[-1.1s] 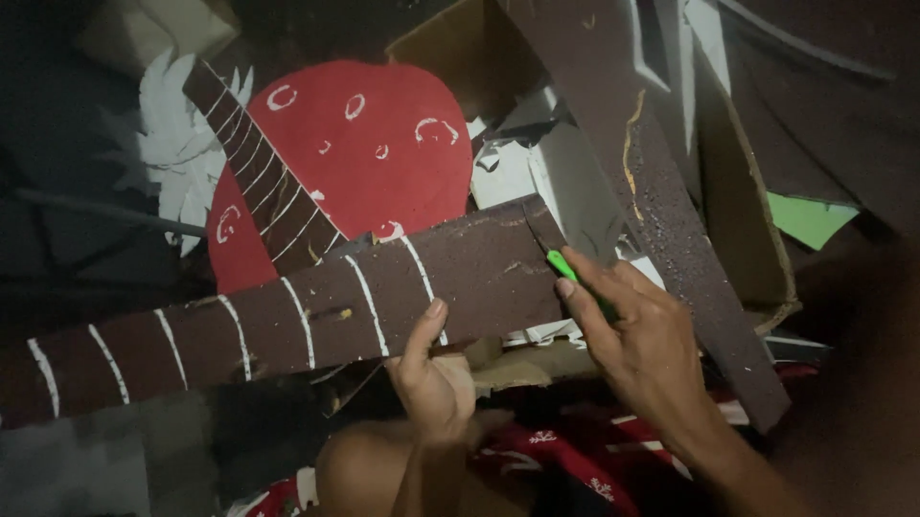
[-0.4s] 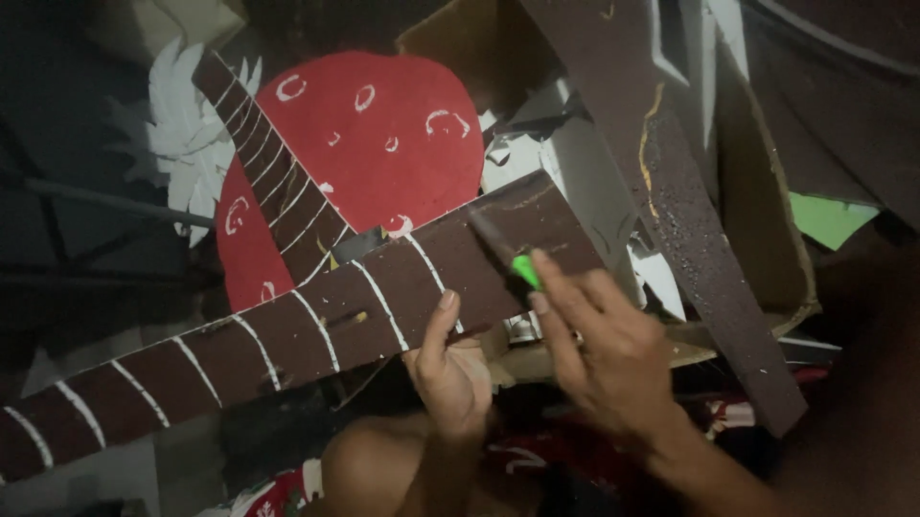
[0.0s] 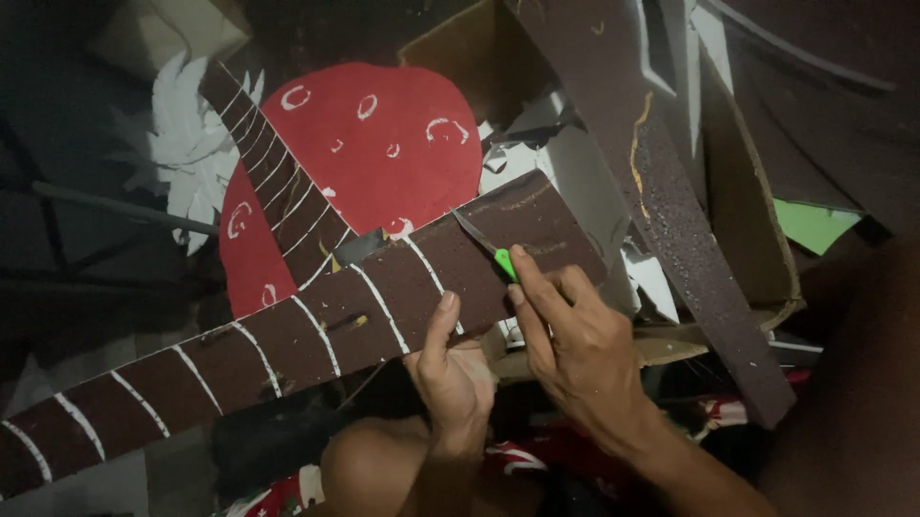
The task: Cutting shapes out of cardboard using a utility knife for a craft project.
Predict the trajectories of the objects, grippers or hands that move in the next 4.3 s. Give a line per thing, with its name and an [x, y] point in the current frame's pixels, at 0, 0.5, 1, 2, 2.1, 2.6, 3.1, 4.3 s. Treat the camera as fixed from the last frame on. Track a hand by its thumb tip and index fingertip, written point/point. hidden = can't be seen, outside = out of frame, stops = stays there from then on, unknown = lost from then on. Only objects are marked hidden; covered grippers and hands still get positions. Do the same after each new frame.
long brown board with white stripes: [285, 346] [283, 354] [275, 347] [274, 356] [265, 356] [273, 329] [274, 337] [286, 329]
green-handled knife: [502, 258] [494, 259] [487, 249] [493, 276] [504, 290] [473, 260] [501, 247] [467, 237]
left hand: [446, 310]/[451, 294] [444, 311]/[454, 297] [441, 292]/[433, 267] [441, 283]/[419, 274] [420, 281]/[407, 257] [430, 265]/[425, 262] [440, 268]/[436, 268] [441, 264]/[428, 257]
right hand: [519, 300]/[513, 251] [511, 302]/[504, 252] [503, 289]/[498, 240] [497, 312]/[494, 265] [514, 339]/[511, 280] [485, 298]/[479, 250] [508, 281]/[503, 240] [489, 289]/[473, 232]

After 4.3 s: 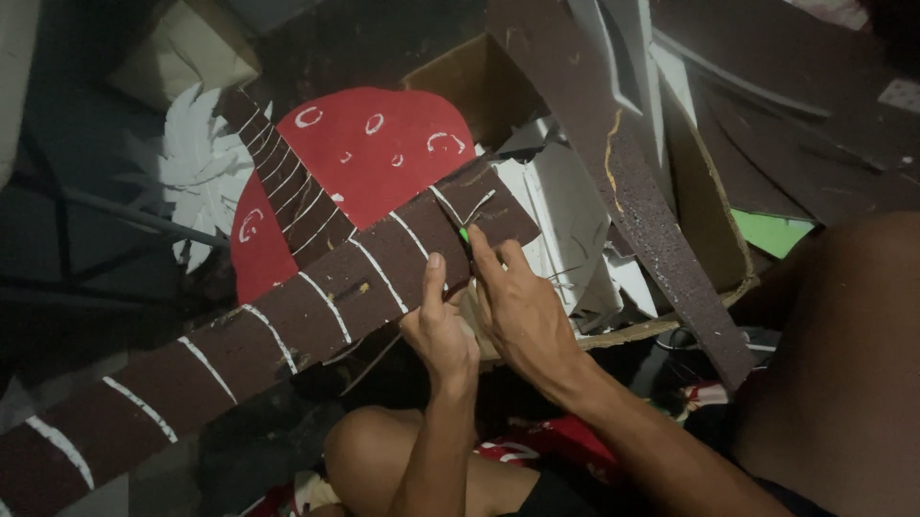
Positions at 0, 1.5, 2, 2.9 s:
green-handled knife: [464, 236] [474, 250] [475, 263] [481, 289]
left hand: [439, 263]/[427, 259] [447, 271]/[443, 272] [444, 270]/[446, 275] [422, 268]/[458, 295]
right hand: [484, 281]/[469, 231] [495, 298]/[483, 246] [492, 310]/[482, 260] [489, 342]/[490, 287]

